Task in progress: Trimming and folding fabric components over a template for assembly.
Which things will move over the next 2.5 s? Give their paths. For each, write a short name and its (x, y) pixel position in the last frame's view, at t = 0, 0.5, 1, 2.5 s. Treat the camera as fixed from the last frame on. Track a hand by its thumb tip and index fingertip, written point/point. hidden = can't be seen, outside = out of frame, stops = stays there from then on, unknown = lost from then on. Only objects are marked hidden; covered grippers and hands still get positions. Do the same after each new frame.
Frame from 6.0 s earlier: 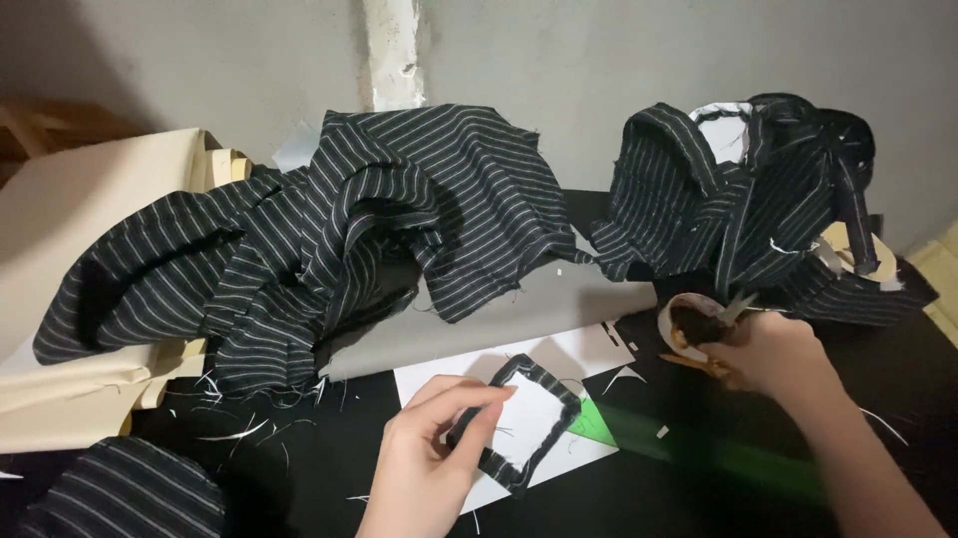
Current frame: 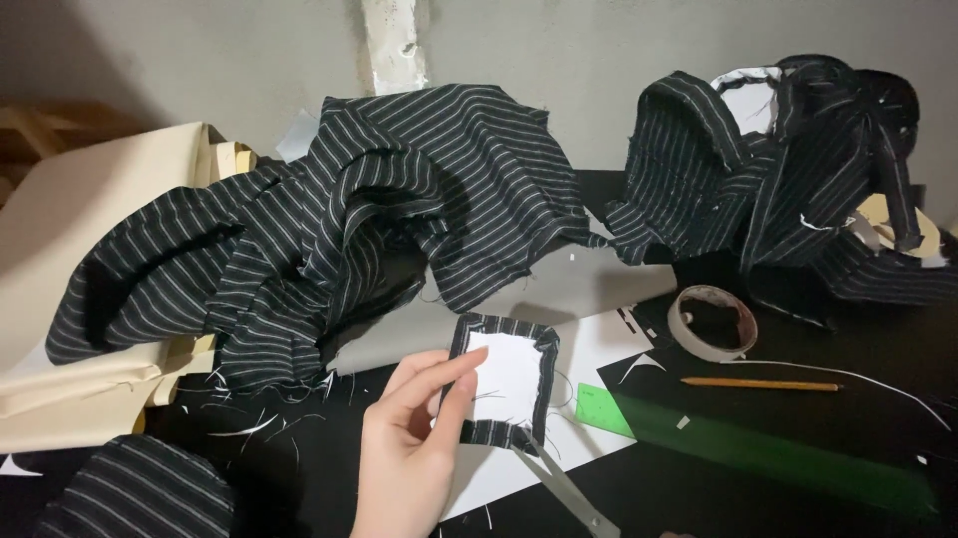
square striped fabric piece over white template: (503, 381) (508, 382) (540, 373) (562, 387)
scissors with black and orange handles: hidden hidden (714, 475) (670, 371)
left hand: (470, 382)/(487, 354) (464, 380)/(491, 358) (477, 417)/(519, 350) (510, 430)/(549, 368)

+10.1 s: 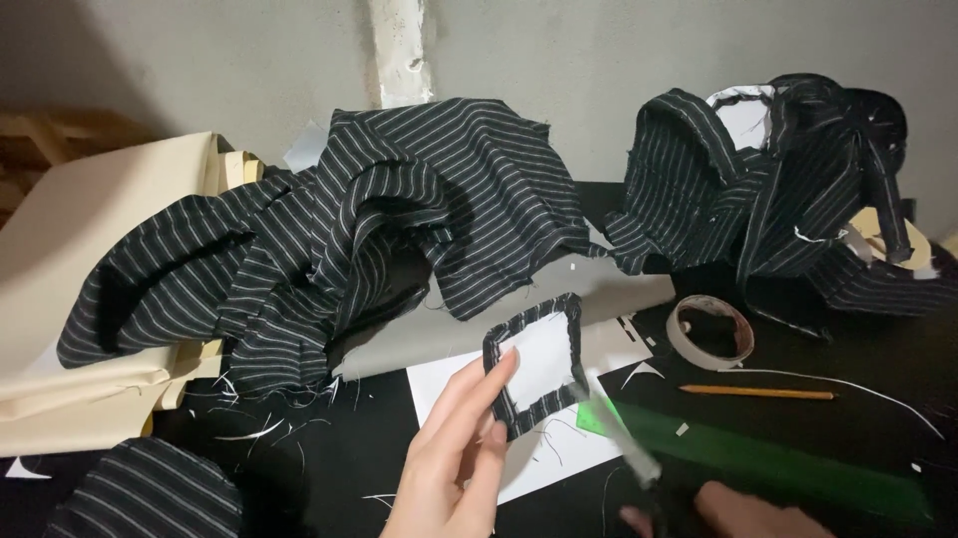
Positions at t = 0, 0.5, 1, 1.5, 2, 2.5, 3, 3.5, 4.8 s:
square striped fabric piece over white template: (537, 363) (551, 375) (553, 374) (559, 367) (552, 360) (553, 402) (563, 391) (567, 395) (593, 502)
scissors with black and orange handles: (648, 471) (650, 463) (655, 463) (655, 465) (692, 476) (702, 408) (672, 394) (678, 376) (678, 376)
left hand: (497, 423)/(518, 353) (508, 434)/(533, 360) (498, 440)/(541, 376) (523, 458)/(552, 386) (491, 428)/(538, 386) (540, 458)/(539, 459) (513, 442)/(546, 404) (523, 441)/(558, 413) (585, 516)/(575, 415)
right hand: outside/(697, 528) (622, 527)/outside (633, 531)/outside (638, 535)/outside (723, 537)/(724, 527) (694, 450)/(742, 466) (650, 401)/(667, 390) (599, 414)/(596, 448) (579, 462)/(566, 447)

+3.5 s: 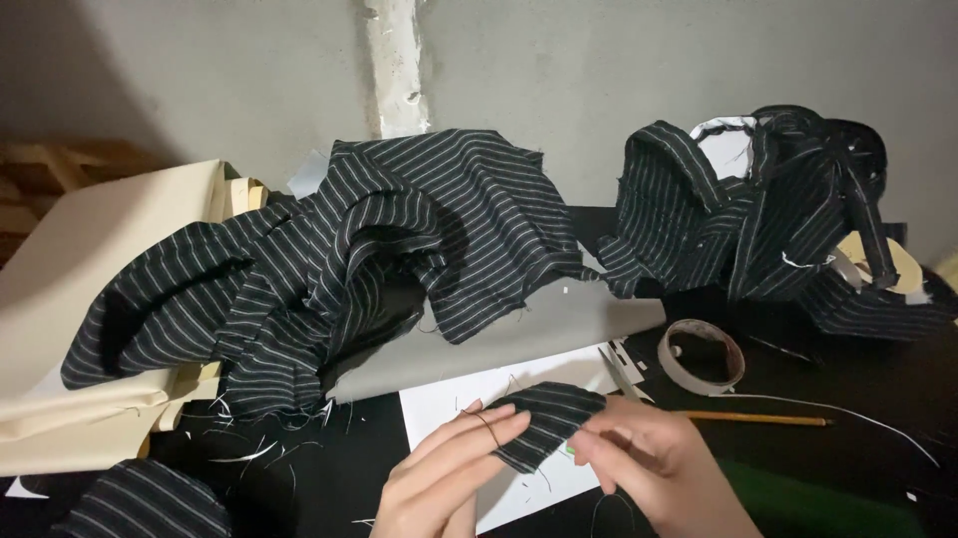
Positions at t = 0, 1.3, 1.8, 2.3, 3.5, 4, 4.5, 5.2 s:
square striped fabric piece over white template: (545, 420) (574, 527) (551, 535) (511, 537) (529, 503) (529, 507) (544, 513) (525, 513)
needle with black thread: hidden (548, 472) (572, 420) (722, 344) (563, 441) (551, 484) (554, 482) (544, 477)
left hand: (495, 466)/(532, 438) outside/(555, 439) (560, 534)/(548, 472) outside/(533, 485) (525, 483)/(514, 448) (525, 497)/(522, 498) (528, 495)/(538, 497) (535, 499)/(534, 481)
right hand: (579, 439)/(576, 473) (563, 487)/(552, 471) (597, 406)/(578, 417) (744, 349)/(733, 348) (593, 461)/(564, 440) (580, 490)/(555, 493) (588, 472)/(565, 485) (565, 481)/(552, 506)

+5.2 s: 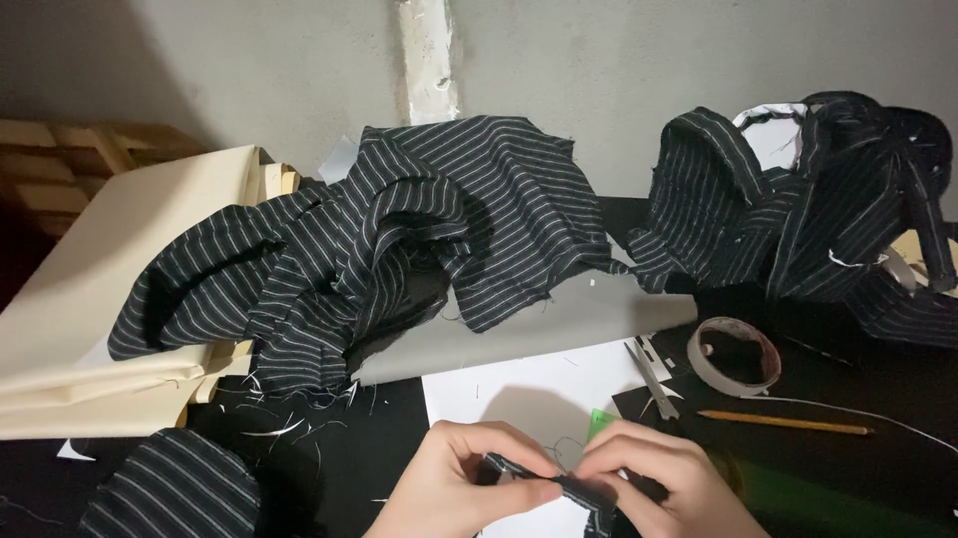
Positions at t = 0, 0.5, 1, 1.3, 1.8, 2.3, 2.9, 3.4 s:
square striped fabric piece over white template: (549, 504) (534, 502) (533, 499) (529, 500) (527, 512) (534, 504) (513, 472) (529, 432)
needle with black thread: (569, 469) (552, 463) (553, 462) (555, 462) (554, 476) (552, 464) (873, 374) (920, 408)
left hand: (560, 490)/(559, 473) (545, 480)/(551, 467) (547, 476)/(553, 462) (547, 476)/(554, 462) (545, 488)/(543, 464) (547, 472)/(536, 442) (521, 437)/(508, 419) (528, 461)/(526, 460)
right hand: (591, 475)/(577, 499) (559, 471)/(552, 491) (557, 467)/(569, 491) (556, 471)/(569, 489) (562, 490)/(570, 501) (556, 469)/(556, 474) (906, 360)/(884, 362) outside/(943, 379)

